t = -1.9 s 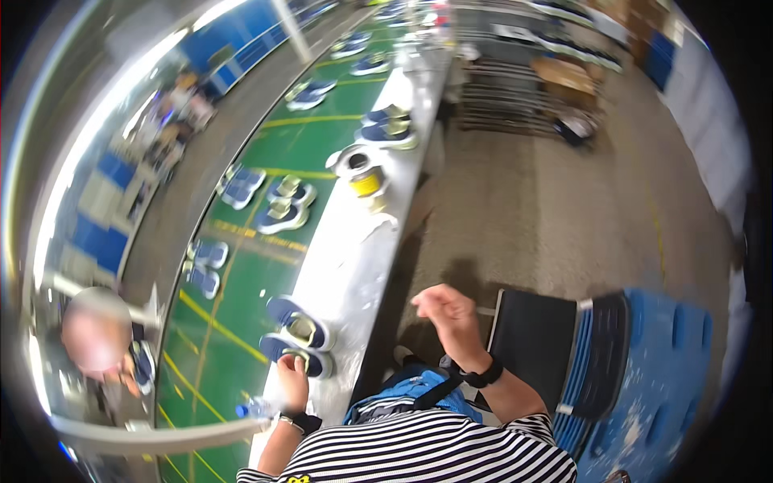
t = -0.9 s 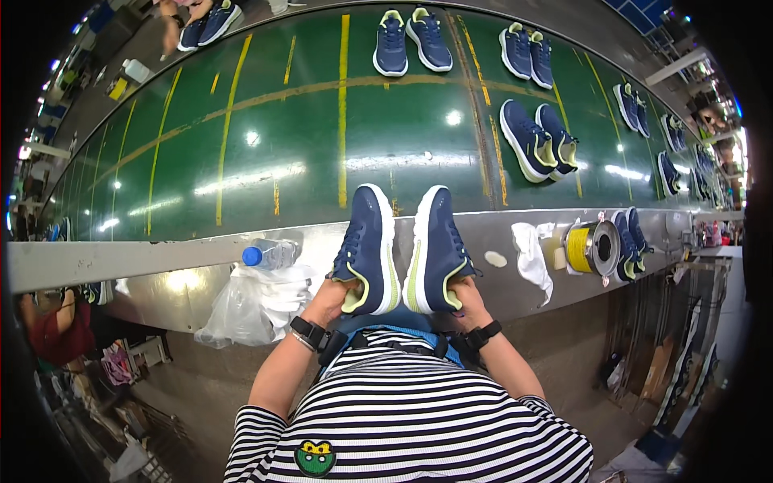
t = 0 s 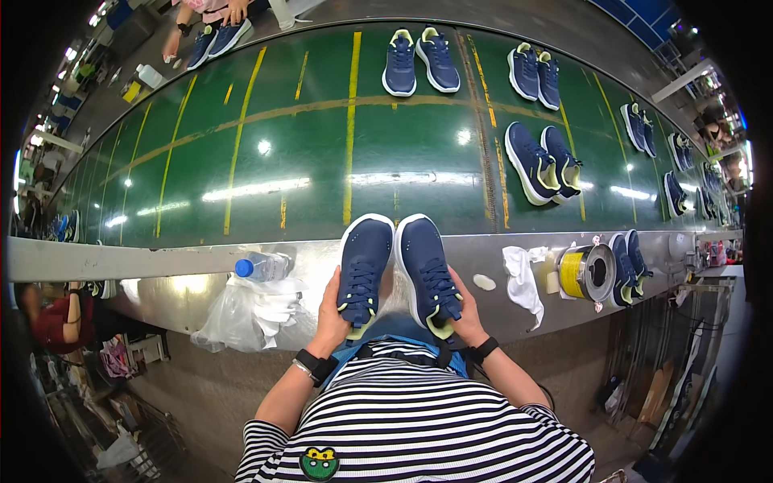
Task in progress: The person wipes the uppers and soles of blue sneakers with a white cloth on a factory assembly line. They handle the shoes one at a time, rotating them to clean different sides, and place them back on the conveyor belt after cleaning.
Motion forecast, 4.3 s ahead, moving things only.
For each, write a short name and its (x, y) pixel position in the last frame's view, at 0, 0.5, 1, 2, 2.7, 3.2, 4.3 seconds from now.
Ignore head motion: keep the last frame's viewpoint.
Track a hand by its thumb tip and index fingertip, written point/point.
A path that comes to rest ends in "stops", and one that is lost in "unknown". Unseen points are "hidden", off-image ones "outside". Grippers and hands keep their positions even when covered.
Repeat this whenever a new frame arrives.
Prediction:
navy sneaker (left foot): (364, 269) (360, 270) (358, 276) (338, 335) (332, 348) (328, 339) (343, 299)
navy sneaker (right foot): (426, 273) (421, 274) (415, 277) (394, 276) stops
left hand: (357, 304)/(338, 266) (350, 306)/(331, 265) (338, 309)/(330, 265) (302, 362)/(324, 325) (302, 369)/(320, 335) (290, 365)/(309, 330) (335, 326)/(322, 296)
right hand: (438, 300)/(446, 266) (432, 302)/(446, 269) (429, 307)/(435, 278) (377, 306)/(376, 304) (367, 319)/(367, 317) (423, 316)/(427, 321) (458, 287)/(463, 273)

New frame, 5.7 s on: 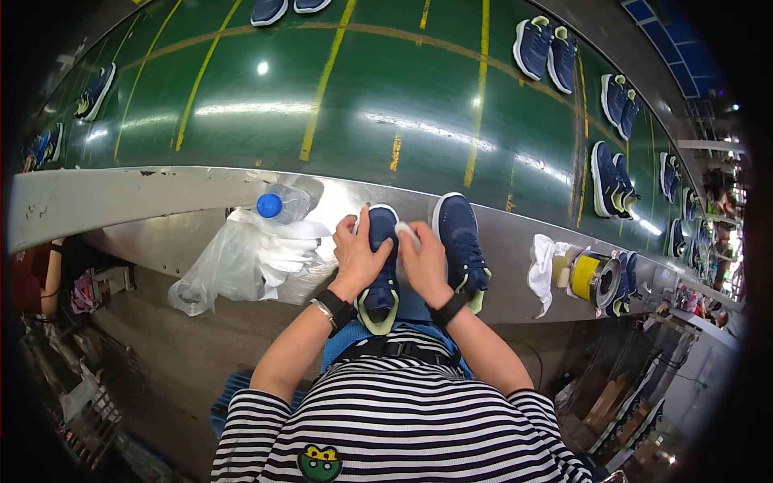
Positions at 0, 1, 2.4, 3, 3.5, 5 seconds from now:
navy sneaker (left foot): (379, 270) (380, 272) (378, 271) (375, 269) (385, 250) (387, 228)
navy sneaker (right foot): (461, 250) (461, 250) (461, 250) (445, 250) (445, 252) (451, 229)
small off-white cleaning eraser: (406, 233) (395, 225) (391, 220) (456, 239) (498, 252) (502, 255)
left hand: (388, 245)/(363, 207) (392, 247)/(369, 208) (392, 248)/(370, 209) (387, 249)/(363, 210) (386, 230)/(354, 197) (375, 262)/(370, 234)
right hand: (402, 234)/(405, 233) (394, 228)/(400, 226) (392, 223)/(399, 225) (497, 204)/(487, 198) (495, 254)/(507, 241) (474, 271)/(471, 236)

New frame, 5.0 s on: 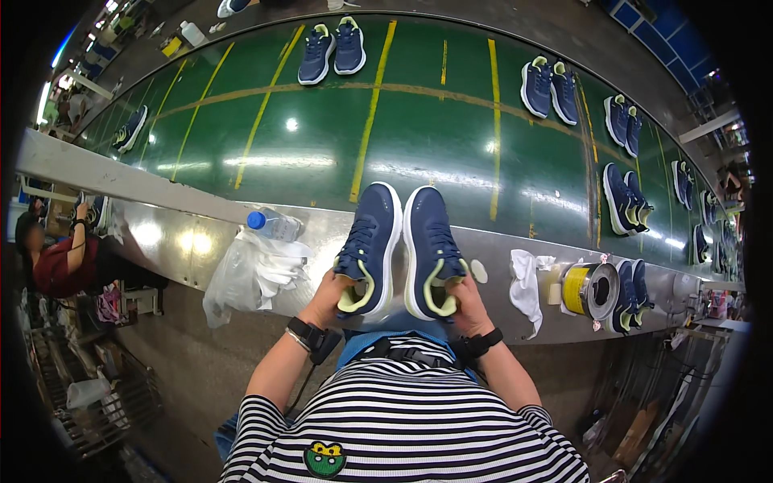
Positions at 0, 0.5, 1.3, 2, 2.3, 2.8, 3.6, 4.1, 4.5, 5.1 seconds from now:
navy sneaker (left foot): (370, 250) (376, 258) (358, 239) (394, 217) (396, 203) (401, 198) (487, 140) (502, 148) stops
navy sneaker (right foot): (432, 251) (420, 255) (437, 242) (464, 232) (478, 225) (476, 221) (498, 148) (534, 152) stops
navy sneaker (left foot): (624, 296) (624, 296) (624, 296) (624, 296) (624, 296) (624, 296) (624, 296) (624, 296) (610, 286) (659, 277)
navy sneaker (right foot): (639, 291) (639, 291) (639, 291) (639, 291) (639, 291) (639, 291) (639, 291) (639, 291) (637, 283) (690, 283)
left hand: (358, 278)/(356, 256) (359, 267)/(347, 248) (326, 229)/(348, 234) (359, 208)/(385, 213) (357, 202)/(386, 206) (366, 205)/(398, 207) (432, 145)/(431, 154) (403, 170)/(402, 173) (435, 250)/(434, 246) (486, 285)/(486, 268)
right hand: (445, 284)/(445, 254) (434, 274)/(444, 253) (464, 238)/(450, 234) (489, 233)/(468, 225) (503, 232)/(483, 222) (498, 230)/(476, 220) (491, 171)/(498, 171) (606, 313)/(605, 311) (623, 311)/(629, 307) (662, 313)/(667, 311)

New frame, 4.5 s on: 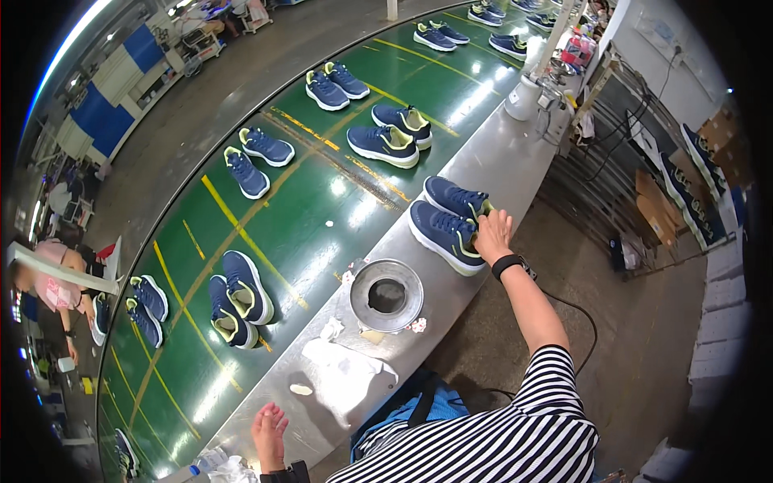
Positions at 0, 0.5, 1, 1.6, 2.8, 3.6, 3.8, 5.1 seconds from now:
navy sneaker (left foot): (444, 237) (437, 200) (267, 431) (283, 434) (273, 437) stops
navy sneaker (right foot): (459, 202) (463, 158) (252, 417) (268, 415) (259, 419) (259, 419) (255, 414) (270, 411)
small off-white cleaning eraser: (301, 389) (301, 389) (301, 389) (301, 389) (299, 388) (248, 424) (244, 405) (239, 405)
left hand: (266, 411)/(270, 404) (287, 416)/(284, 401) (287, 451)/(254, 444) (305, 450)/(274, 445) (253, 462)/(234, 446) (273, 430)/(251, 414) (273, 430)/(248, 415) (291, 429)/(266, 414)
right hand: (481, 235)/(482, 224) (479, 222)/(483, 210) (294, 443)/(282, 430) (304, 425)/(284, 394) (319, 391)/(318, 380) (264, 418)/(275, 424) (261, 403)/(267, 409) (254, 401)/(254, 398)

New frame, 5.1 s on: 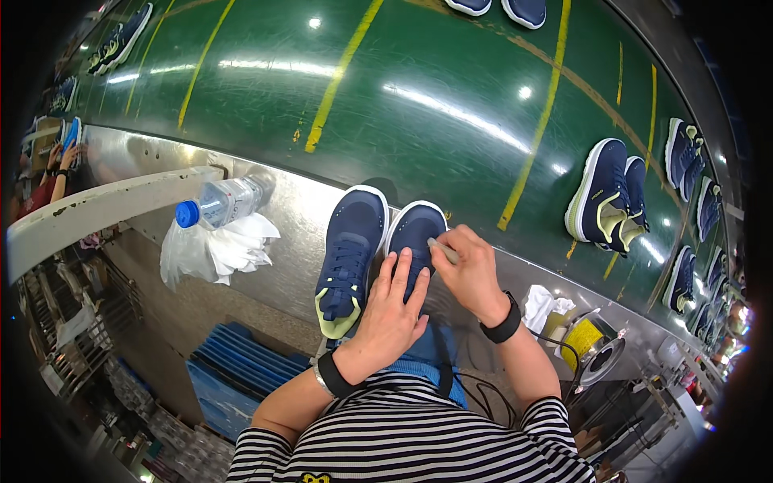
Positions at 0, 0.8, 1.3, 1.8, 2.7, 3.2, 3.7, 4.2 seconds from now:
navy sneaker (right foot): (411, 254) (407, 250) (405, 248) (403, 246) hidden hidden (401, 242) (400, 241)
small off-white cleaning eraser: (442, 249) (430, 235) (474, 226) (424, 213) (420, 209) (421, 213) (410, 202) (420, 211)
right hand: (434, 242)/(439, 240) (426, 234)/(433, 234) (465, 222)/(468, 217) (425, 214)/(428, 210) stops

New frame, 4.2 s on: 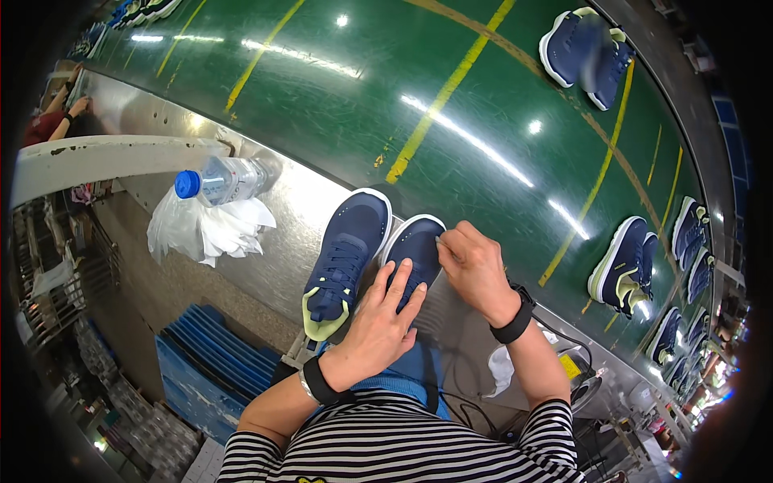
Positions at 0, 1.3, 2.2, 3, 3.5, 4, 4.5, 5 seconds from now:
navy sneaker (right foot): (409, 266) (403, 263) (403, 259) (395, 258) (391, 256) (388, 252) (386, 249) hidden
small off-white cleaning eraser: (442, 243) (436, 234) (446, 202) (439, 251) (417, 240) (413, 234) (410, 235) (405, 225)
left hand: (410, 330)/(424, 289) (403, 327)/(419, 286) (398, 321)/(414, 280) (390, 315)/(405, 274) (392, 314)/(404, 272) (390, 313)/(403, 269) (388, 311)/(400, 267) unknown
right hand: (440, 242)/(442, 241) (433, 237)/(439, 238) (451, 205)/(450, 200) (432, 249)/(435, 240) (414, 244)/(420, 238) (411, 239)/(416, 235) (408, 236)/(413, 233) (403, 231)/(409, 230)

